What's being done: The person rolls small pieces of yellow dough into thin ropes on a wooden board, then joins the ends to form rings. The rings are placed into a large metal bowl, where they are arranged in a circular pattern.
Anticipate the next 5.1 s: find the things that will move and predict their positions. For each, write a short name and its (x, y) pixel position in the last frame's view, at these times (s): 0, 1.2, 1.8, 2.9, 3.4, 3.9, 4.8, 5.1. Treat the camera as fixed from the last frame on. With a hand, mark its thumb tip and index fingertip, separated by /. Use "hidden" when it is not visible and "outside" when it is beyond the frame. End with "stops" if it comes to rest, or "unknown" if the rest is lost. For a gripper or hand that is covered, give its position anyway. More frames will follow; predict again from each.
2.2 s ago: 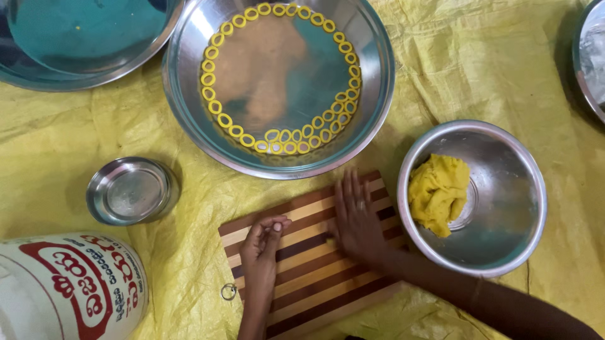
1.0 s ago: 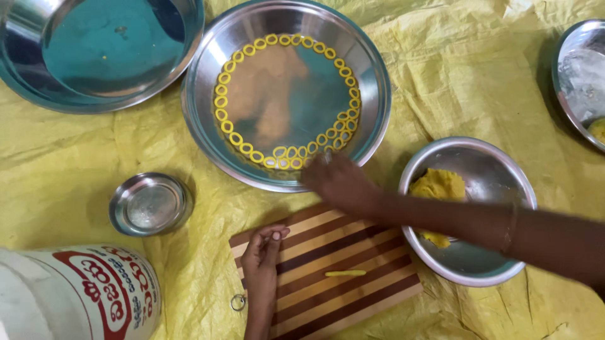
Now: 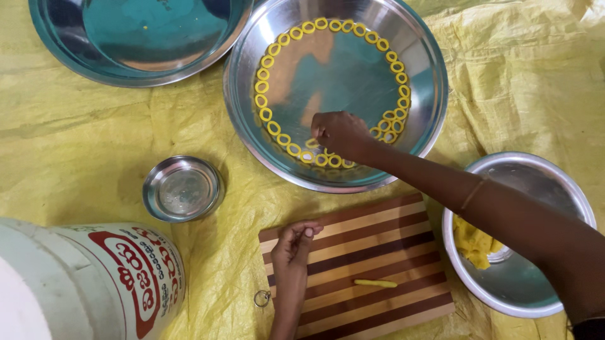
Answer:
thin yellow dough strand for a ring: hidden (318, 222) (318, 223) (311, 220) (309, 216) (323, 226) (330, 231) (336, 227)
left hand: (310, 231)/(314, 224) (315, 226)/(313, 213) (318, 230)/(312, 212) (299, 222)/(298, 215) (298, 222)/(298, 212) (314, 227)/(315, 215) (321, 232)/(322, 221) (329, 235)/(326, 223)
right hand: (322, 138)/(320, 137) (328, 223)/(323, 216) (330, 224)/(328, 218) (346, 224)/(345, 228) (361, 259)/(358, 251) (343, 223)/(333, 212) (341, 234)/(339, 233) (347, 226)/(344, 220)

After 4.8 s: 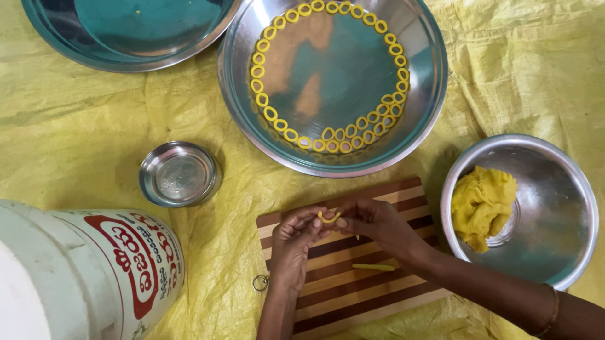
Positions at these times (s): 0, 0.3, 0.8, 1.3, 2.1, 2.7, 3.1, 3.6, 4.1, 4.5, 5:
thin yellow dough strand for a ring: (329, 219) (335, 214) (333, 219) (337, 221) (335, 228) (340, 229) (341, 231) (334, 233) (334, 234) (337, 230) (337, 230)
left hand: (321, 220)/(322, 209) (328, 223)/(325, 211) (325, 221)/(325, 215) (331, 225)/(331, 219) (327, 223)/(330, 218) (333, 230)/(334, 224) (333, 230)/(336, 223) (314, 230)/(316, 222) (299, 220)/(302, 212) (299, 218)/(302, 211) (279, 217)/(281, 206)
right hand: (341, 222)/(338, 221) (347, 213)/(344, 208) (345, 220)/(338, 213) (346, 224)/(345, 214) (357, 225)/(359, 215) (352, 225)/(353, 216) (358, 231)/(353, 211) (351, 232)/(347, 222) (351, 234)/(350, 227) (339, 218)/(336, 208) (299, 255)/(285, 212)

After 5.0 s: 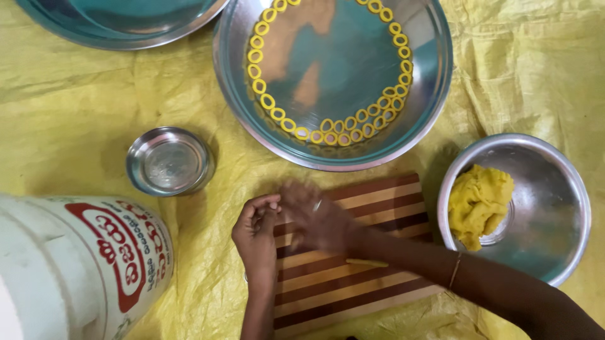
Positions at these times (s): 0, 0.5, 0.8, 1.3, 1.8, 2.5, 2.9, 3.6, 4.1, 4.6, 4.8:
short thick yellow dough rope: (367, 262) (367, 262) (353, 246) (376, 241) (400, 237) stops
thin yellow dough strand for a ring: (332, 224) (332, 224) (332, 224) (329, 217) (318, 199) (326, 198) (325, 201) (332, 244) (342, 263) (341, 283) (342, 278)
left hand: (272, 208)/(274, 197) (267, 196)/(269, 189) (289, 192)/(294, 180) (298, 199)/(310, 178) (221, 235)/(222, 226) (239, 216)/(240, 209) (237, 218)/(240, 210) (237, 218)/(238, 210) (229, 223)/(231, 216) (222, 213)/(224, 204) (214, 212)/(214, 204)
right hand: (291, 247)/(278, 203) (297, 215)/(284, 184) (341, 218)/(338, 196) (367, 192)/(358, 180) (322, 169)/(316, 166) (337, 163)/(334, 160) (330, 167)/(328, 167) (338, 208)/(334, 203) (340, 218)/(344, 212) (293, 223)/(301, 186) (291, 247)/(298, 208)

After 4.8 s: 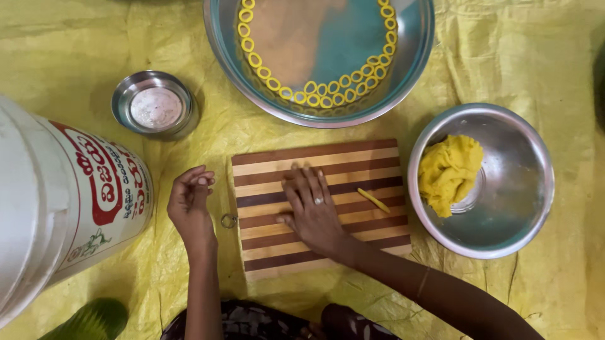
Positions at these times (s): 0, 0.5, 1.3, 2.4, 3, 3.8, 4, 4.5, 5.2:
thin yellow dough strand for a ring: (311, 224) (317, 221) (326, 215) (315, 214) (306, 208) (318, 194) (323, 213) (323, 210) (316, 208)
left hand: (202, 178)/(202, 170) (206, 178)/(205, 168) (207, 179)/(209, 170) (213, 176)/(215, 168) (212, 175)/(213, 168) (212, 174)/(214, 166) stops
right hand: (275, 218)/(284, 181) (274, 237)/(278, 196) (293, 182)/(300, 145) (302, 267)/(317, 218) (294, 269)/(303, 219) (315, 229)/(330, 185) (303, 271)/(315, 221) (297, 272)/(307, 219) (296, 234)/(308, 187)

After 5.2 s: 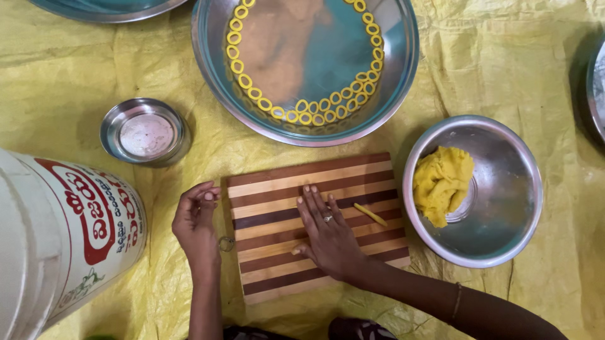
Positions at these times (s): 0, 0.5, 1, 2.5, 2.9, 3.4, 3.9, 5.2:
thin yellow dough strand for a ring: (312, 222) (308, 221) hidden (298, 185) (305, 192) (309, 184) (308, 185) (307, 191)
left hand: (209, 194)/(211, 186) (208, 193)/(210, 185) (205, 192)/(207, 185) (288, 187)/(293, 174) (300, 188)/(311, 188) (300, 191)/(303, 188) (297, 193)/(302, 190) (304, 197)/(306, 191)
right hand: (293, 249)/(303, 200) (309, 258)/(320, 210) (301, 262)/(308, 216) (312, 188)/(312, 187) (317, 185)/(313, 181) (326, 181)/(325, 176) (326, 190)/(323, 185) (317, 193)/(320, 185)

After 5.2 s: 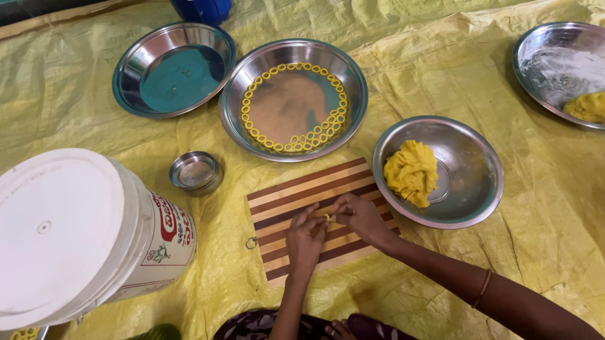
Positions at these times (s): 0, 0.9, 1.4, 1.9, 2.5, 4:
thin yellow dough strand for a ring: (326, 218) (316, 218) (321, 222) (318, 232) (317, 163) (344, 134)
left hand: (324, 224)/(325, 219) (313, 219)/(318, 219) (318, 226)/(321, 225) (314, 234)/(317, 231) (303, 232)/(306, 225) (310, 233)/(315, 229)
right hand: (335, 218)/(335, 211) (337, 228)/(328, 218) (328, 228)/(323, 217) (324, 235)/(323, 229) (320, 164)/(319, 160) (335, 139)/(328, 134)

